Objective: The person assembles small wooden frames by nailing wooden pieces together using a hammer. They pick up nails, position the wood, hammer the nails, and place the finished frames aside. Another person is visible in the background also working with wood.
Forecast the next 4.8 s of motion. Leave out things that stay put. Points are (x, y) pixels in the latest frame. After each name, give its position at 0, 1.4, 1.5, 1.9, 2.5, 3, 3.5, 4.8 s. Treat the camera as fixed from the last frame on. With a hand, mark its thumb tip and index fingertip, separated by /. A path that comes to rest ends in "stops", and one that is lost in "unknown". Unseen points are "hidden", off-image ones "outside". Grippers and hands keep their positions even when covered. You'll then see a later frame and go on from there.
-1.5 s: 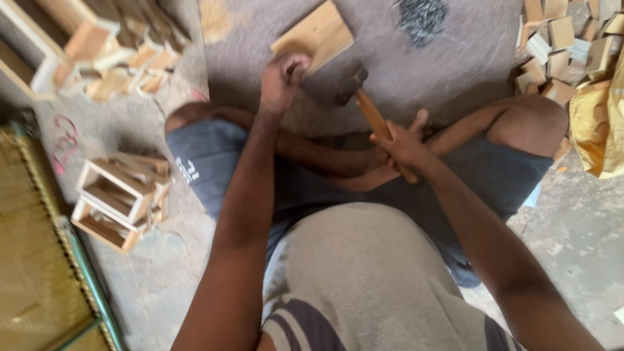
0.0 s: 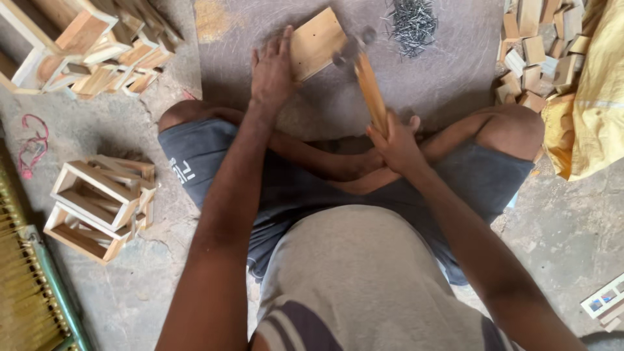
wooden-handled hammer: (369, 83) (352, 143) (353, 149) (359, 152) (359, 142) (365, 73) (366, 87) (384, 62)
small wooden box with base: (312, 45) (283, 77) (283, 77) (283, 77) (290, 73) (290, 73) (296, 75) (314, 62)
left hand: (296, 78)/(283, 23) (363, 77)/(366, 64) (381, 74)/(386, 68) (384, 65)/(381, 66) (317, 53)/(316, 49) (316, 52)/(315, 49) (298, 54)/(300, 44) (267, 71)/(266, 60)
right hand: (367, 128)/(375, 117) (348, 169)/(340, 147) (348, 168)/(339, 146) (353, 168)/(342, 146) (358, 156)/(362, 121) (367, 112)/(375, 97) (365, 112)/(371, 108) (381, 105)/(389, 96)

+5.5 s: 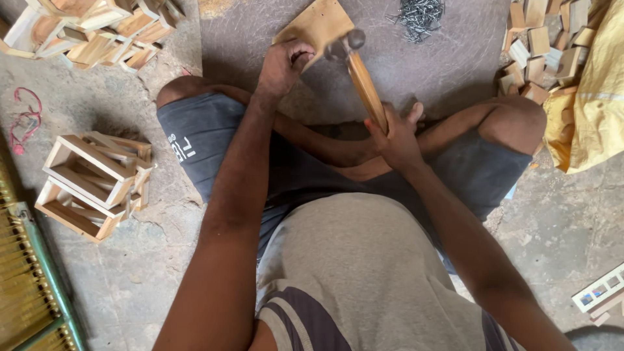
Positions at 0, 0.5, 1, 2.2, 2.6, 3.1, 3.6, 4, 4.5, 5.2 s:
wooden-handled hammer: (362, 81) (373, 77) (391, 66) (322, 6) (409, 37) (370, 115) (370, 107) (361, 122) stops
small wooden box with base: (314, 31) (311, 28) (311, 43) (324, 26) (322, 39) outside outside stops
open rectangular wooden frame: (88, 173) (88, 173) (88, 173) (88, 173) (88, 173) (88, 173) (88, 173) (88, 173) (40, 181) (349, 102)
left hand: (310, 55)/(311, 51) (306, 68)/(296, 33) (296, 66)/(288, 25) (314, 28)/(300, 17) (310, 32)/(296, 22) outside outside outside (82, 184)/(79, 190) (333, 113)/(328, 78)
right hand: (367, 124)/(376, 109) (377, 122)/(385, 104) (381, 112)/(388, 105) (354, 56)/(346, 13) (409, 93)/(422, 58) (368, 130)/(381, 102) (372, 127)/(382, 104) (376, 114)/(379, 95) (355, 121)/(356, 105) (365, 151)/(371, 109)

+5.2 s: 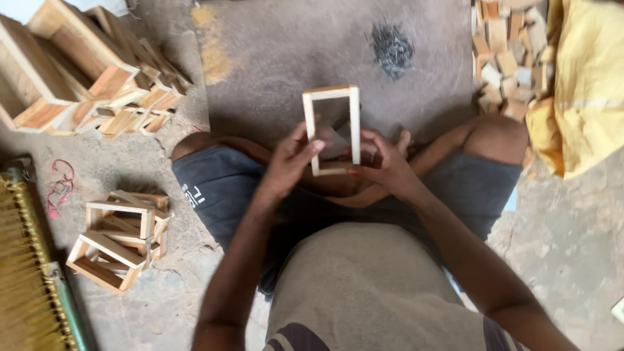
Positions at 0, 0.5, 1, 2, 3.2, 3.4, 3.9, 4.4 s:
wooden-handled hammer: (349, 144) (369, 137) (370, 102) (362, 80) (377, 145) stops
open rectangular wooden frame: (332, 131) (309, 96) (308, 94) (310, 89) (306, 94) (306, 94) (306, 94) hidden
thin plywood panel: hidden hidden hidden hidden outside outside (286, 46) (287, 91)
left hand: (320, 141)/(313, 114) (308, 106)/(296, 88) (315, 104)/(301, 93) (328, 110)/(300, 70) (259, 55)/(250, 48) (257, 53)/(250, 48) (272, 68)/(271, 61) (280, 115)/(281, 80)
right hand: (353, 170)/(354, 135) (368, 152)/(374, 144) (366, 129)/(374, 122) (365, 112)/(372, 105) outside outside (341, 43)/(339, 43) (322, 110)/(307, 76)

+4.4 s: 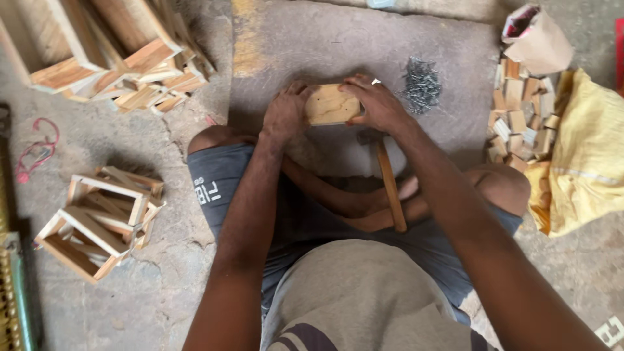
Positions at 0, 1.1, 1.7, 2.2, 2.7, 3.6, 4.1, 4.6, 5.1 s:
wooden-handled hammer: (386, 174) (386, 174) (386, 174) (386, 174) (386, 174) (400, 104) (410, 106) (388, 158) (380, 150)
thin plywood panel: (331, 104) (327, 97) (325, 97) (332, 96) (331, 93) (329, 93) (338, 89) stops
left hand: (305, 119)/(315, 84) (301, 124)/(301, 96) (391, 89)/(393, 78) (404, 86)/(403, 84) (361, 83)/(362, 82) (359, 84)/(360, 81) (357, 96)/(364, 81) (392, 84)/(382, 85) (312, 99)/(311, 97)
right hand: (350, 124)/(343, 86) (357, 120)/(359, 109) (359, 124)/(358, 117) (361, 126)/(362, 120) (357, 117)/(359, 105) (401, 135)/(410, 119) (405, 140)/(407, 139) (388, 170)/(389, 173) (377, 166)/(382, 165)

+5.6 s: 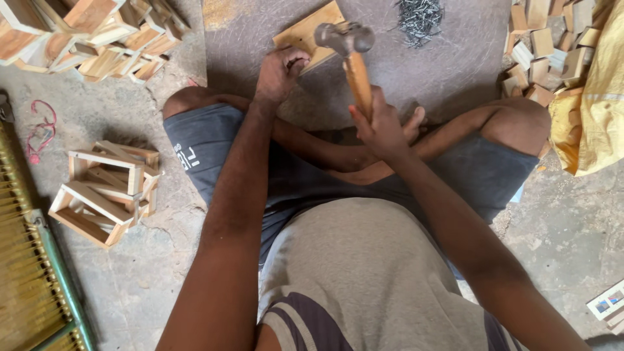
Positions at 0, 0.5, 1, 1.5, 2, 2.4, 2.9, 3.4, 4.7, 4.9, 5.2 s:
wooden-handled hammer: (357, 76) (469, 96) (383, 99) (367, 142) (367, 142) (367, 142) (367, 142) (359, 129) (381, 52) (388, 94) (366, 56)
thin plywood panel: (309, 37) (319, 35) (325, 29) (315, 56) (308, 65) (306, 53) (312, 66) (312, 66) (309, 50) (310, 58) (311, 51)
left hand: (307, 62)/(308, 58) (305, 74)/(292, 13) (322, 70)/(310, 4) (289, 61)/(281, 59) (279, 71)/(269, 73) (285, 47)/(271, 28) (388, 52)/(384, 50) (315, 41)/(313, 39) (320, 41)/(321, 23) (322, 43)/(315, 23) (306, 23)/(308, 11)
right hand: (354, 110)/(363, 94) (398, 140)/(405, 115) (375, 130)/(382, 128) (338, 66)/(343, 54) (332, 65)/(349, 78) (389, 122)/(392, 121) (419, 87)/(414, 90) (347, 143)/(357, 138) (379, 95)/(388, 90) (385, 126)/(394, 114) (377, 93)/(386, 87)

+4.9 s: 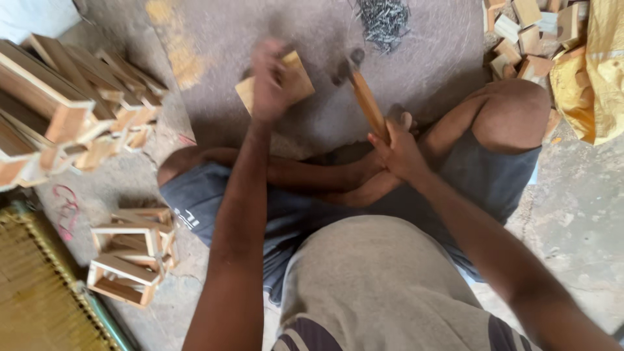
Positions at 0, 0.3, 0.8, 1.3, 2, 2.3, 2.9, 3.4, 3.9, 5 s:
wooden-handled hammer: (366, 99) (336, 66) (369, 119) (363, 116) (365, 123) (357, 117) (324, 104) (347, 113) (404, 99) (354, 86)
open rectangular wooden frame: hidden hidden hidden hidden hidden hidden hidden hidden (308, 81) (288, 80)
thin plywood panel: (276, 85) (279, 74) (299, 68) (299, 68) (299, 68) (283, 69) (290, 62) (290, 68) (309, 90) (291, 88)
left hand: (288, 64)/(277, 47) (271, 44)/(270, 33) (349, 44)/(347, 31) (360, 13)/(353, 12) (301, 75)/(302, 70) (284, 90)/(284, 86) (292, 87)/(293, 83) (292, 97)/(261, 45) (297, 80)/(294, 79) (280, 81)/(276, 81)
right hand: (370, 130)/(377, 116) (356, 99)/(365, 90) (366, 147)/(375, 140) (359, 138)/(374, 131) (355, 136)/(362, 130) (357, 130)/(356, 133) (341, 126)/(346, 108) (352, 134)/(355, 116) (388, 132)/(390, 121) (360, 119)/(369, 106)

